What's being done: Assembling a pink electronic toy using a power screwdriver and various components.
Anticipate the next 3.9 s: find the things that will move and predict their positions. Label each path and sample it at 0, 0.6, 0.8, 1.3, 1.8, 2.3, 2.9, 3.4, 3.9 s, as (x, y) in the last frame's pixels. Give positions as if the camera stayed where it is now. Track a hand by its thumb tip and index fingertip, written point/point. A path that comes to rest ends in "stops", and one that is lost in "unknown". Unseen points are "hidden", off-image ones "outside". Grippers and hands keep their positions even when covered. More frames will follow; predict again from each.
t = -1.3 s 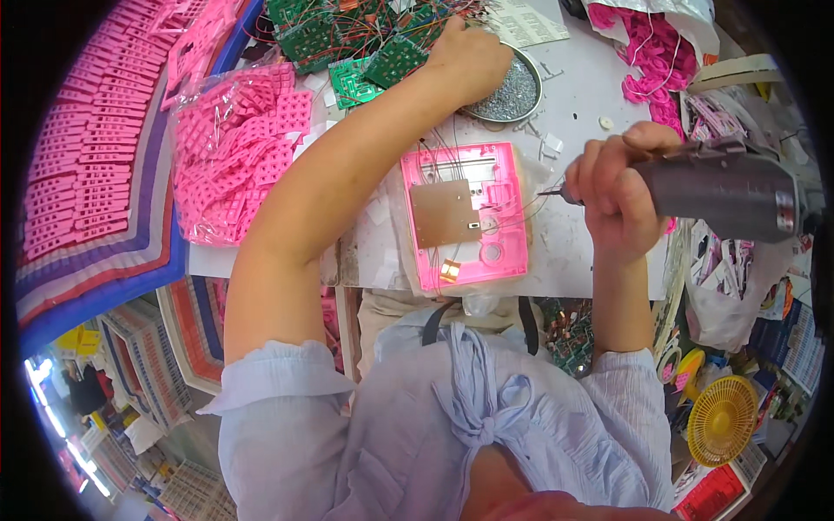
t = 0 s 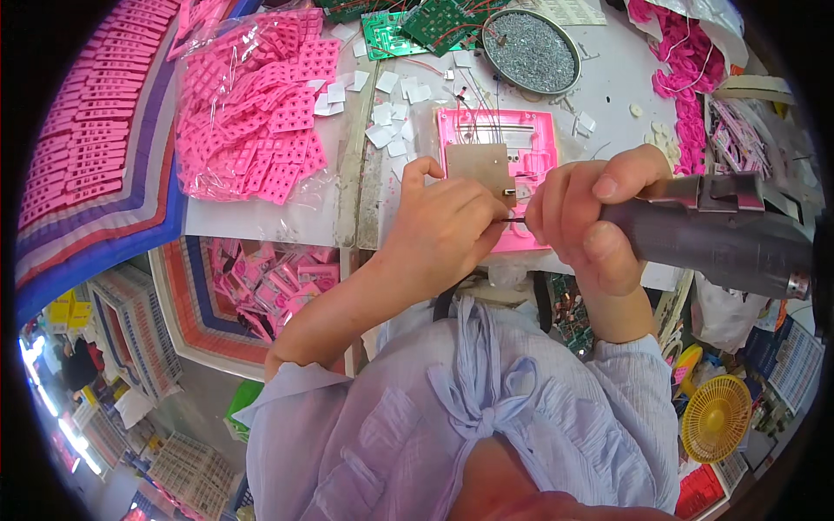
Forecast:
dark gray power screwdriver: (684, 237) (677, 227) (677, 230) (686, 239) (698, 250) (694, 262) (694, 245) (695, 201) (634, 188)
left hand: (492, 226)/(494, 220) (492, 226)/(494, 215) (493, 226)/(494, 215) (492, 224)/(491, 216) (485, 223)/(487, 220) (489, 227)/(486, 223) (477, 233)/(482, 230) (481, 249)/(479, 239) (449, 201)/(428, 204)
right hand: (591, 239)/(607, 178) (570, 222)/(587, 162) (568, 229)/(582, 164) (583, 233)/(603, 173) (625, 250)/(637, 188) (609, 265)/(625, 198) (604, 253)/(615, 182) (648, 221)/(634, 150) (522, 189)/(535, 151)

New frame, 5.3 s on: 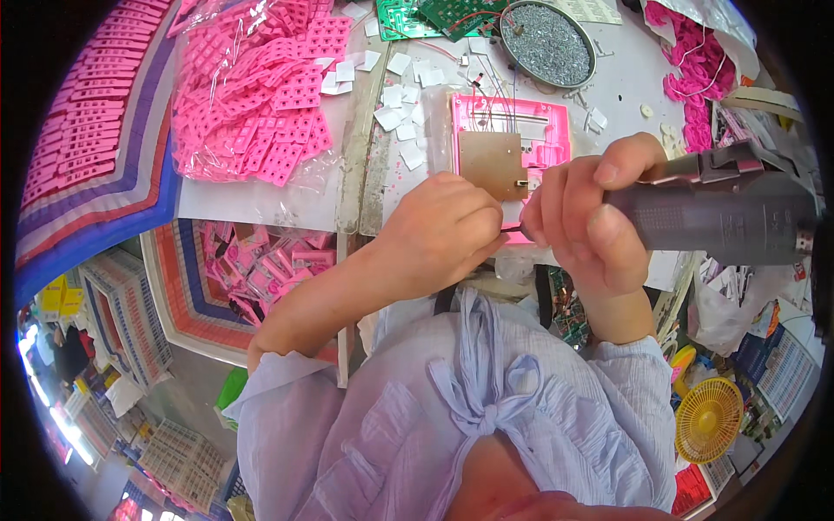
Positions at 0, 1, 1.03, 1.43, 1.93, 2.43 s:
dark gray power screwdriver: (684, 215) (673, 223) (669, 221) (658, 186) (597, 133) (727, 97)
left hand: (499, 241)/(489, 230) (476, 210)/(477, 202) (476, 210)/(477, 202) (471, 195)/(464, 192) (431, 173)/(416, 184) (547, 34)/(541, 25)
right hand: (593, 223)/(605, 163) (559, 208)/(576, 152) (560, 210)/(577, 154) (542, 172)/(563, 130) (464, 127)/(487, 109) (671, 81)/(680, 24)

